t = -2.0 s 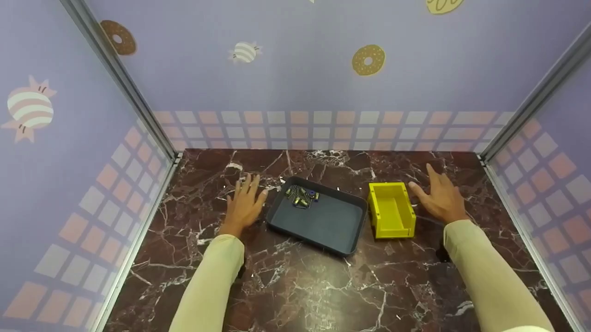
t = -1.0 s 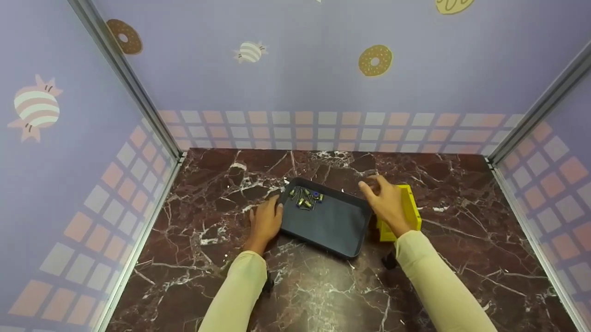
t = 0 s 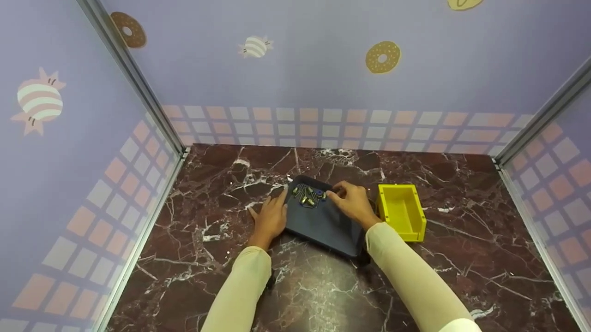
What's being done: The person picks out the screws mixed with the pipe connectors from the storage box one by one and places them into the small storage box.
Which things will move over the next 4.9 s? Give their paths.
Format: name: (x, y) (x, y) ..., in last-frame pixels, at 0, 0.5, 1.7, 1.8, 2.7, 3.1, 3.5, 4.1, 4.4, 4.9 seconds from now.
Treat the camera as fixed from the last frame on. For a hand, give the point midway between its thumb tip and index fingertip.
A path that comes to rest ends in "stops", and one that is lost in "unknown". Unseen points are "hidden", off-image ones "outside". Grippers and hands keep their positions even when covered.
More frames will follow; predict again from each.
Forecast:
small dark screw: hidden hidden hidden hidden hidden hidden (317, 203) (319, 195) (327, 188) (371, 175)
right hand: (326, 188) (317, 193) (311, 198) (311, 199) (312, 201) (315, 203) (316, 201) (320, 193) (330, 185) (372, 173)

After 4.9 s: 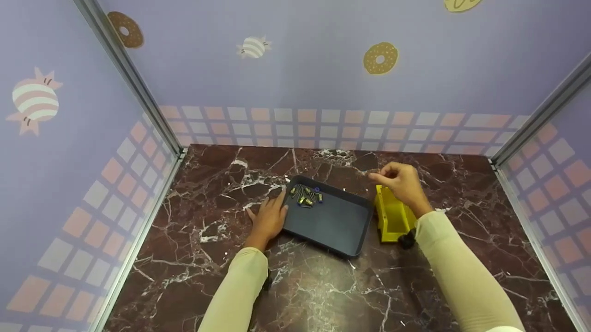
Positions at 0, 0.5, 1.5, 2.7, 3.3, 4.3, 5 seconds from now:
small dark screw: (368, 175) (393, 180) (399, 189) (407, 229) stops
right hand: (370, 174) (395, 178) (400, 187) (398, 186) (384, 183) (350, 182) (331, 183)

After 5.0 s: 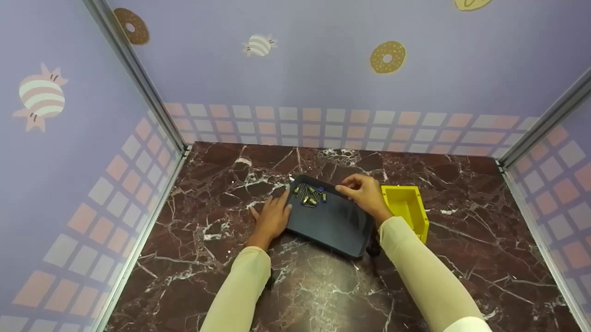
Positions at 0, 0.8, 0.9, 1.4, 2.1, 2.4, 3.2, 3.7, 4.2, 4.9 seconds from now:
long dark screw: hidden hidden hidden hidden hidden hidden (313, 198) (315, 200) (316, 191) (324, 185)
right hand: (336, 182) (316, 188) (314, 188) (312, 190) (310, 191) (309, 190) (311, 195) (314, 196) (316, 190) (325, 185)

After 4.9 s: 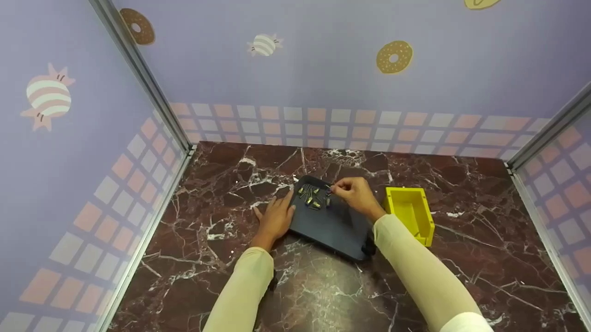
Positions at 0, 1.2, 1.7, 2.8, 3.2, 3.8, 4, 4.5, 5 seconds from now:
long dark screw: (328, 186) (385, 180) (402, 182) (411, 194) (411, 194) (411, 220) stops
right hand: (329, 186) (386, 179) (403, 182) (410, 191) (410, 190) (411, 188) (409, 188) (391, 185) (366, 183)

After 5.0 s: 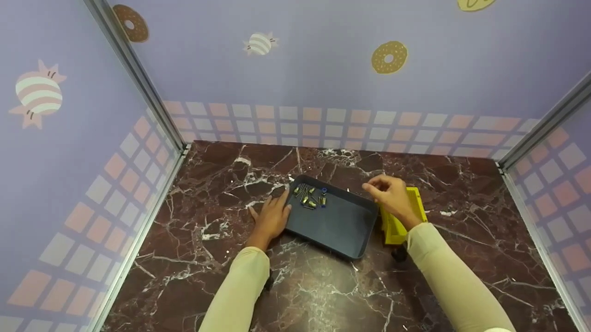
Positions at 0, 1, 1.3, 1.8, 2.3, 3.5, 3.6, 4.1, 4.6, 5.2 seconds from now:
right hand: (362, 183) (329, 186) (325, 188) (318, 191) (316, 194) stops

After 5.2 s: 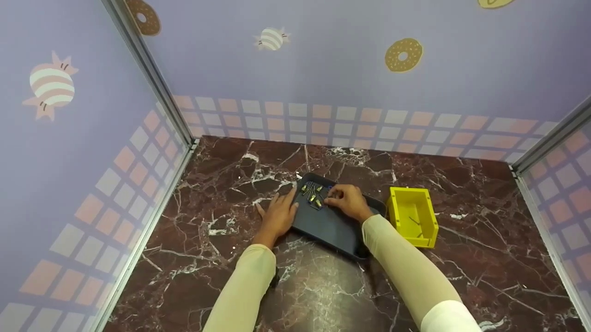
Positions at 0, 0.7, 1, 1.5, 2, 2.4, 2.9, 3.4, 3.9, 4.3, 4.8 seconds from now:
small dark screw: (325, 201) (329, 197) (333, 193) (347, 188) (367, 185) (387, 187) (407, 190) (413, 193) stops
right hand: (323, 196) (329, 192) (334, 189) (346, 183) (366, 180) (387, 183) (407, 185) (412, 188) stops

